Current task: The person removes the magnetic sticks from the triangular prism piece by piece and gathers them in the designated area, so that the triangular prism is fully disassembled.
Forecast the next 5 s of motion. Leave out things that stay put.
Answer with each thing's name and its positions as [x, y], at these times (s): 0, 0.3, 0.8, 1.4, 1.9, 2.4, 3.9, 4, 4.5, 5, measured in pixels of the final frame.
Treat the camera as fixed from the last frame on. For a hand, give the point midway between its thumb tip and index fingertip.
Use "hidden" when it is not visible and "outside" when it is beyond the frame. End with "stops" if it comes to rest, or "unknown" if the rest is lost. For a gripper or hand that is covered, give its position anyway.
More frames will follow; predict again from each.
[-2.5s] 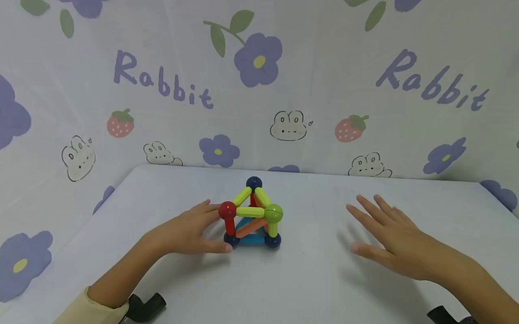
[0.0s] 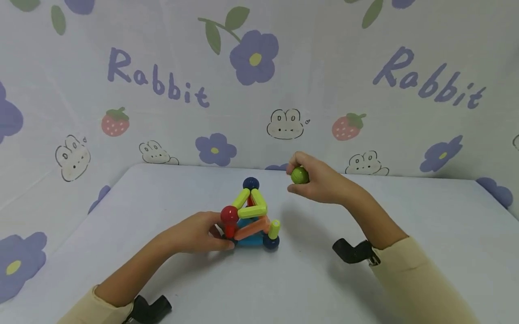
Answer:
green magnetic ball: [299, 176] [298, 163] [287, 162] [285, 171] [284, 173] stops
short lime magnetic stick: [274, 229] [274, 229] [274, 229] [274, 229] [274, 229] [274, 229] [287, 232] [288, 233] [287, 232] [312, 211]
right hand: [292, 179] [291, 171] [286, 165] [284, 174] [283, 176] [292, 176] [282, 232] [281, 233] [283, 231] [302, 212]

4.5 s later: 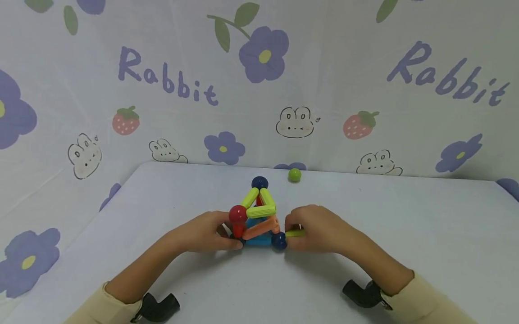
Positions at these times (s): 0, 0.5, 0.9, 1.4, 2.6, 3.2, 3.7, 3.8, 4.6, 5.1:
short lime magnetic stick: [297, 233] [323, 212] [336, 208] [337, 212] [341, 214] stops
short lime magnetic stick: [261, 212] [261, 212] [261, 212] [261, 212] [261, 212] [256, 213] [255, 212] [255, 212] [257, 212] [284, 210]
right hand: [292, 231] [311, 212] [328, 207] [330, 211] [311, 199] [255, 212] [254, 211] [254, 211] [256, 211] [280, 208]

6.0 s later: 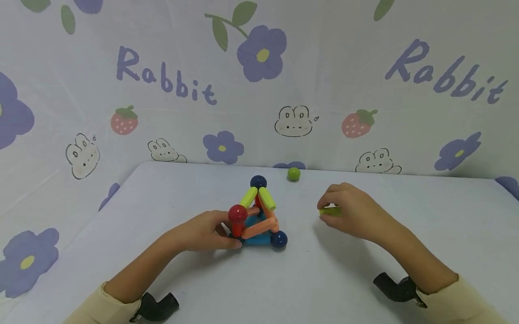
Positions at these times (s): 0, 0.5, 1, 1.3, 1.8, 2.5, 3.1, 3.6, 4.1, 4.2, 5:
short lime magnetic stick: [331, 212] [341, 219] [341, 220] [343, 222] [342, 219] [341, 218] hidden hidden hidden hidden hidden
short lime magnetic stick: [268, 198] [268, 198] [268, 198] [268, 198] [268, 198] [268, 198] [266, 196] [274, 195] [277, 197] [279, 198] [302, 196]
right hand: [319, 211] [331, 217] [333, 217] [346, 216] [345, 215] [337, 210] [271, 196] [272, 194] [281, 196] [282, 197] [303, 195]

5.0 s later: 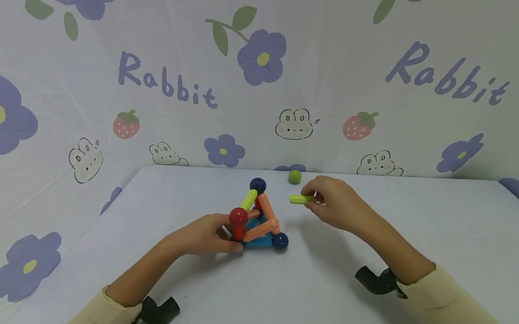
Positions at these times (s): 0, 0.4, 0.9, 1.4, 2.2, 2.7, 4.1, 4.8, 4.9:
short lime magnetic stick: [303, 199] [314, 204] [329, 215] [340, 223] [344, 227] [347, 227] [348, 227] [344, 227] [343, 227]
right hand: [304, 198] [316, 202] [330, 213] [341, 220] [348, 222] [355, 218] [352, 209] [345, 213] [344, 214]

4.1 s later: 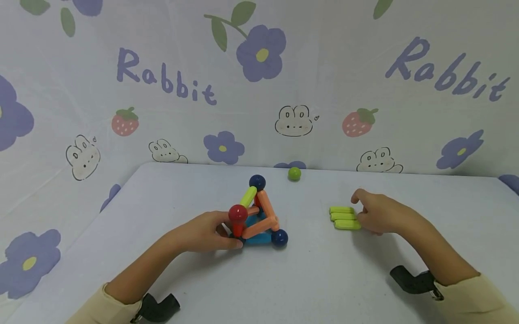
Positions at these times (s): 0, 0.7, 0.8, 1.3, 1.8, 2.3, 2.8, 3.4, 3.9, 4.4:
red magnetic ball: [238, 214] [238, 214] [238, 214] [238, 214] [238, 214] [238, 214] [232, 217] hidden hidden [255, 194]
right hand: [351, 206] [345, 210] [343, 212] [342, 212] [343, 210] [306, 202] [237, 219] [241, 211] [238, 209] [257, 195]

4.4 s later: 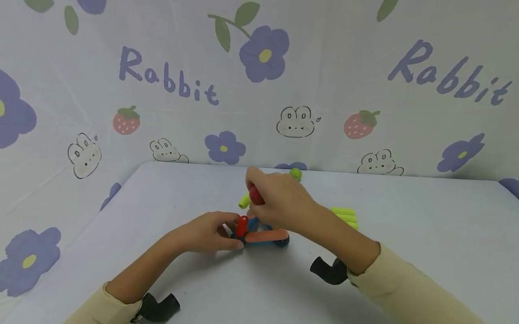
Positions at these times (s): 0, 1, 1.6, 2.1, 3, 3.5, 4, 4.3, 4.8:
red magnetic ball: [256, 194] [287, 173] [308, 160] [314, 167] [310, 171] stops
right hand: [258, 195] [283, 175] [302, 164] [310, 170] [307, 174] [305, 173] [306, 172] [275, 172] [254, 191]

